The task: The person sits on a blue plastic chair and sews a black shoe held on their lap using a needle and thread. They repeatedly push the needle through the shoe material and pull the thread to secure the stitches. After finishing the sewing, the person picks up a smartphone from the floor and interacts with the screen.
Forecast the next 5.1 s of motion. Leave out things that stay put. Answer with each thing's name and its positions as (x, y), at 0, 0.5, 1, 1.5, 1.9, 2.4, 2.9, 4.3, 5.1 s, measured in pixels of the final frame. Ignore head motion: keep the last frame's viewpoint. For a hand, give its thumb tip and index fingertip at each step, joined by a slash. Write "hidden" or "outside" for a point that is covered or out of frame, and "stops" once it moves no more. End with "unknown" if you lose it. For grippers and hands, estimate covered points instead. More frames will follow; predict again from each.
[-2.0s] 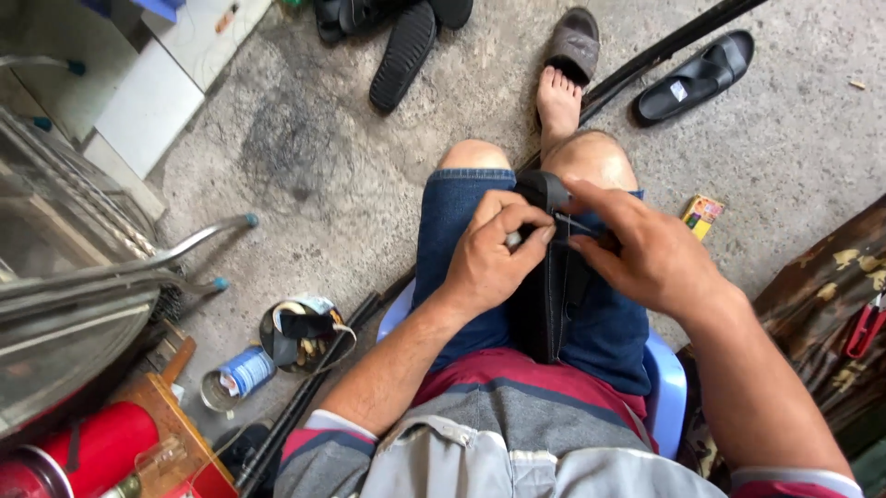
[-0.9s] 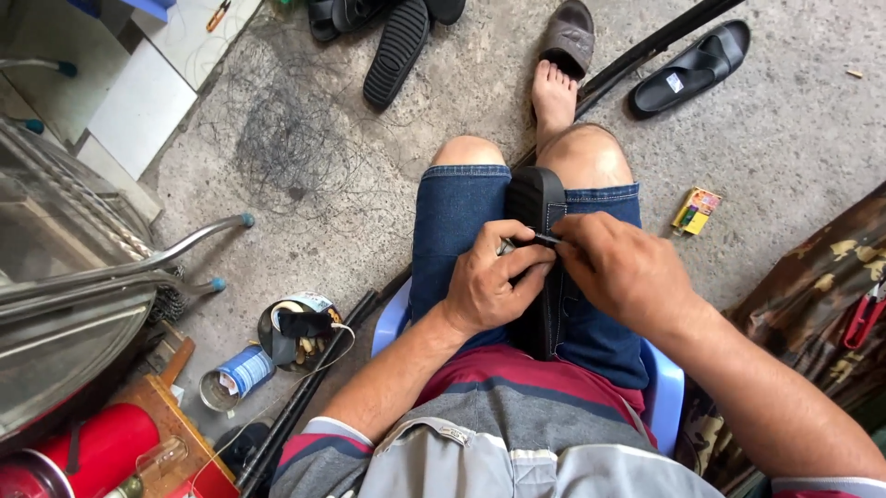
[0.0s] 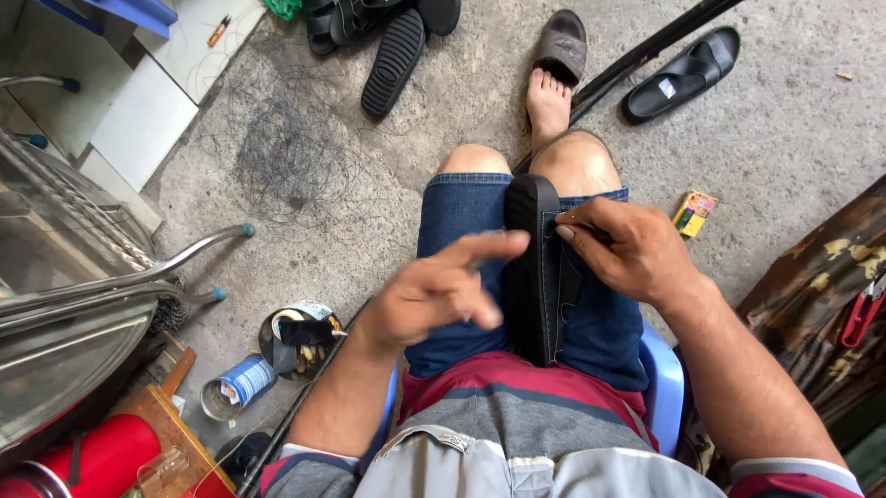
wooden-handled sewing awl: (581, 228) (582, 243) (589, 231) (569, 224) (564, 223) (555, 234) (550, 230) (642, 215) (575, 226)
thin sewing thread: (551, 225) (544, 237) (484, 238) hidden hidden hidden hidden (582, 247) (556, 227)
left hand: (496, 295)/(512, 301) (510, 248)/(519, 219) (422, 212)/(417, 204) (534, 251)/(530, 193) (532, 252)/(529, 195) (528, 259)/(521, 202) (522, 252)/(507, 196) (533, 249)/(548, 191) (544, 251)/(548, 241)
right hand: (563, 229)/(562, 219) (556, 243)/(556, 234) (610, 243)/(574, 223) (593, 231)/(552, 217) (593, 236)/(551, 217) (571, 237)/(545, 230) (557, 230)/(548, 220) (649, 229)/(623, 174) (571, 234)/(564, 196)

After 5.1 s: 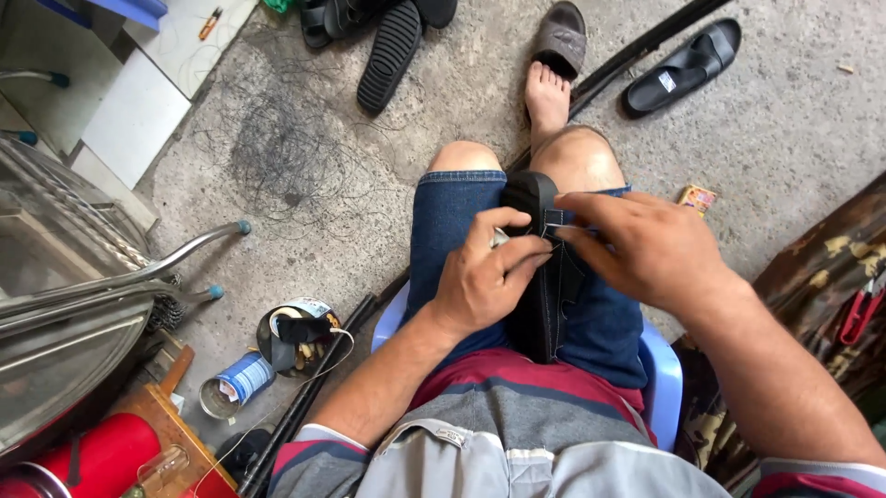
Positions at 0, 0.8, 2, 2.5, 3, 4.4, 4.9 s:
wooden-handled sewing awl: (573, 228) (585, 229) (580, 226) (565, 216) (563, 218) (549, 216) (557, 216)
thin sewing thread: (554, 230) (548, 240) (524, 227) hidden hidden (503, 229) (519, 219)
left hand: (542, 254)/(546, 244) (501, 253)/(506, 239) (397, 187)/(400, 202) (532, 247)/(526, 186) (538, 249)/(529, 190) (481, 259)/(483, 252) (519, 238)/(520, 200)
right hand: (570, 237)/(562, 198) (573, 230)/(567, 220) (605, 238)/(571, 219) (595, 225)/(556, 209) (593, 230)/(556, 210) (573, 226)/(546, 206) (567, 228)/(548, 190)

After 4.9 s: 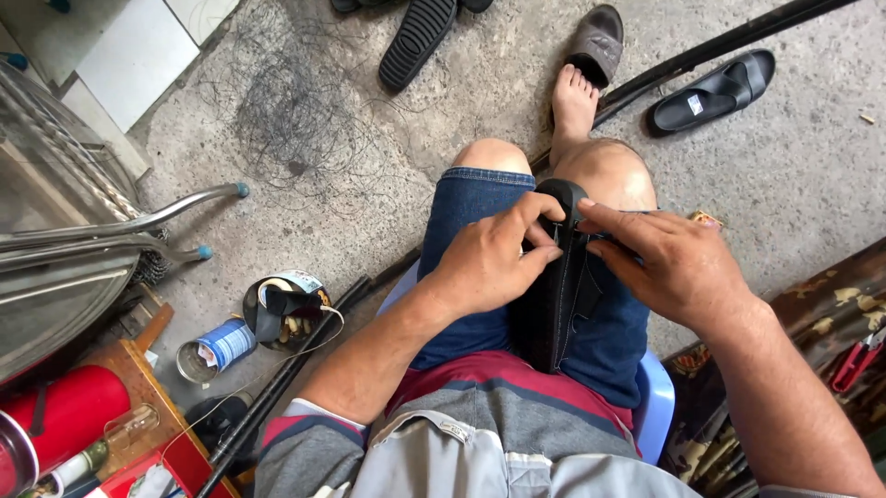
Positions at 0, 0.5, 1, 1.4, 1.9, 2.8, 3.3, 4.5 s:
wooden-handled sewing awl: (590, 235) (686, 244) (670, 243) (594, 242) (682, 245) (622, 240) (623, 241) (601, 225)
thin sewing thread: (551, 232) (559, 234) (567, 236) (573, 237) (597, 265) (591, 245) (588, 235) hidden
left hand: (548, 252)/(555, 213) (544, 257)/(580, 196) (587, 241)/(592, 230) (569, 269)/(573, 260) (562, 271)/(574, 258) (558, 278)/(564, 206) (530, 234)/(554, 205) (565, 260)/(563, 190)
right hand: (597, 248)/(586, 208) (694, 255)/(679, 204) (633, 254)/(648, 174) (596, 253)/(597, 222) (648, 248)/(654, 218) (601, 238)/(598, 225) (604, 253)/(603, 223) (632, 234)/(590, 219)

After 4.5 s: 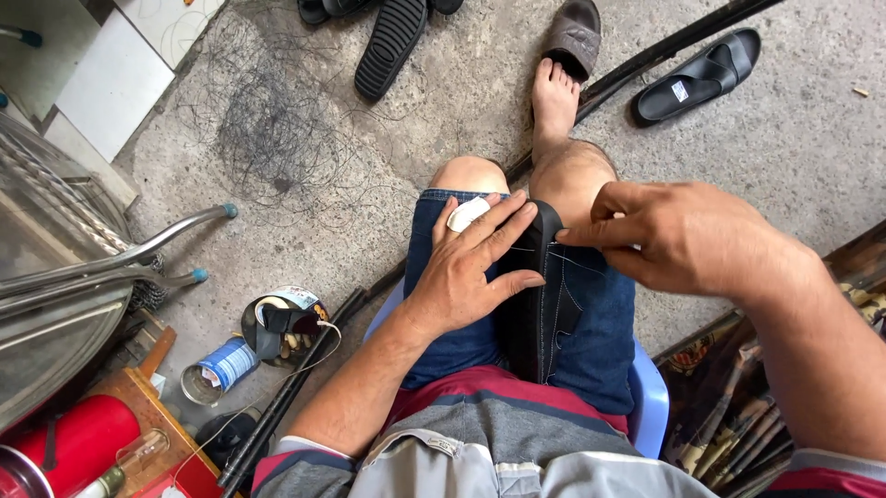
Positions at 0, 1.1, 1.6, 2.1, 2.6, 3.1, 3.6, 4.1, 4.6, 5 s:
wooden-handled sewing awl: (573, 242) (564, 244) (566, 242) (562, 242) (654, 226) (633, 240) (588, 251) (623, 181) (624, 186) (602, 189)
thin sewing thread: hidden hidden (526, 248) (528, 243) (571, 232) (620, 220) (554, 246) (522, 268) (523, 258) (524, 251)
left hand: (539, 278)/(531, 209) (512, 264)/(495, 218) (504, 276)/(512, 266) (522, 265)/(526, 227) (556, 275)/(559, 208) (561, 252)/(566, 241) (548, 273)/(557, 262) (496, 303)/(498, 306) (534, 275)/(525, 211) (500, 249)/(525, 224)
right hand: (604, 250)/(561, 236) (572, 248)/(559, 239) (577, 248)/(552, 230) (576, 250)/(553, 223) (668, 241)/(628, 192) (609, 258)/(609, 178) (571, 276)/(582, 242) (579, 195)/(591, 172) (577, 194)/(595, 181) (562, 203)/(578, 187)

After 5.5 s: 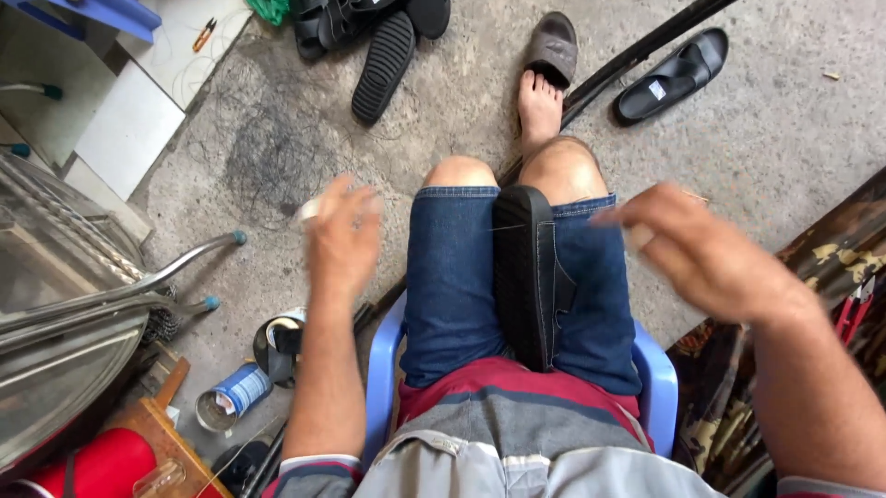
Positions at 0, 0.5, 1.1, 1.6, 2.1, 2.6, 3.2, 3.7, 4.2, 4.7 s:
black sandal with white stitching: (527, 279) (531, 277) (528, 280) (526, 282) (523, 284) (515, 282) (521, 278) (530, 281) (531, 286) (547, 293)
wooden-handled sewing awl: (626, 230) (562, 236) (556, 236) (557, 235) (545, 242) (532, 243) (542, 236) (541, 231) (552, 232) (627, 237)
thin sewing thread: (512, 228) hidden hidden hidden hidden (493, 241) (496, 255) (509, 228) hidden hidden
left hand: (386, 210)/(381, 192) (530, 260)/(524, 189) (531, 259)/(523, 191) (530, 261)/(521, 193) (522, 268)/(518, 197) (520, 270)/(511, 191) (467, 285)/(472, 283) (497, 236)/(487, 216) (505, 249)/(539, 202) (567, 263)/(566, 225)
right hand: (634, 239)/(603, 213) (588, 246)/(551, 229) (583, 252)/(550, 230) (589, 245)/(548, 230) (563, 249)/(540, 238) (541, 250)/(534, 244) (556, 249)/(532, 229) (560, 249)/(538, 223) (591, 259)/(553, 212) (640, 261)/(612, 210)

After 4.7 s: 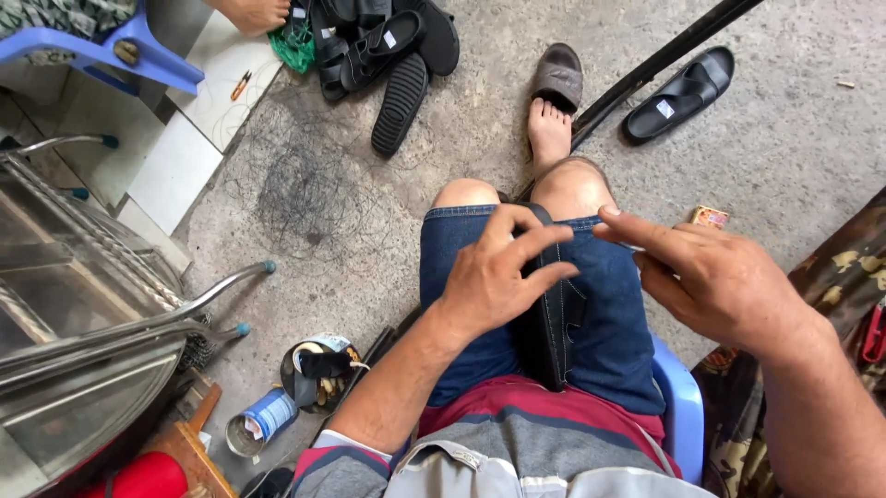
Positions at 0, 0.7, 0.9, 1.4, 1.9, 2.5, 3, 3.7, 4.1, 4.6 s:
black sandal with white stitching: (548, 299) (544, 297) (543, 298) (541, 299) (544, 309) (545, 294) (552, 310) (541, 315) (517, 316) (523, 312)
wooden-handled sewing awl: (626, 243) (580, 221) (556, 234) (577, 263) (600, 266) (595, 252) hidden hidden hidden hidden
red thread snips: (874, 336) (874, 336) (874, 336) (874, 336) (874, 336) (874, 336) outside (690, 295) (544, 273) (533, 273)
thin sewing thread: hidden hidden hidden (527, 248) (515, 264) hidden hidden hidden (489, 268) (497, 263)
left hand: (568, 270)/(566, 234) (538, 227)/(539, 220) (535, 226)/(536, 219) (514, 248)/(513, 233) (497, 286)/(511, 244) (509, 248)/(523, 229) (513, 247)/(515, 225) (532, 253)/(519, 256) (481, 270)/(475, 268) (485, 262)/(486, 264)
right hand: (640, 267)/(609, 217) (562, 253)/(554, 255) (565, 237)/(566, 236) (561, 264)/(560, 250) (569, 257)/(584, 254) (570, 241)/(580, 238) (865, 318)/outside (840, 305)/(853, 299) (564, 268)/(551, 250) (523, 274)/(518, 265)

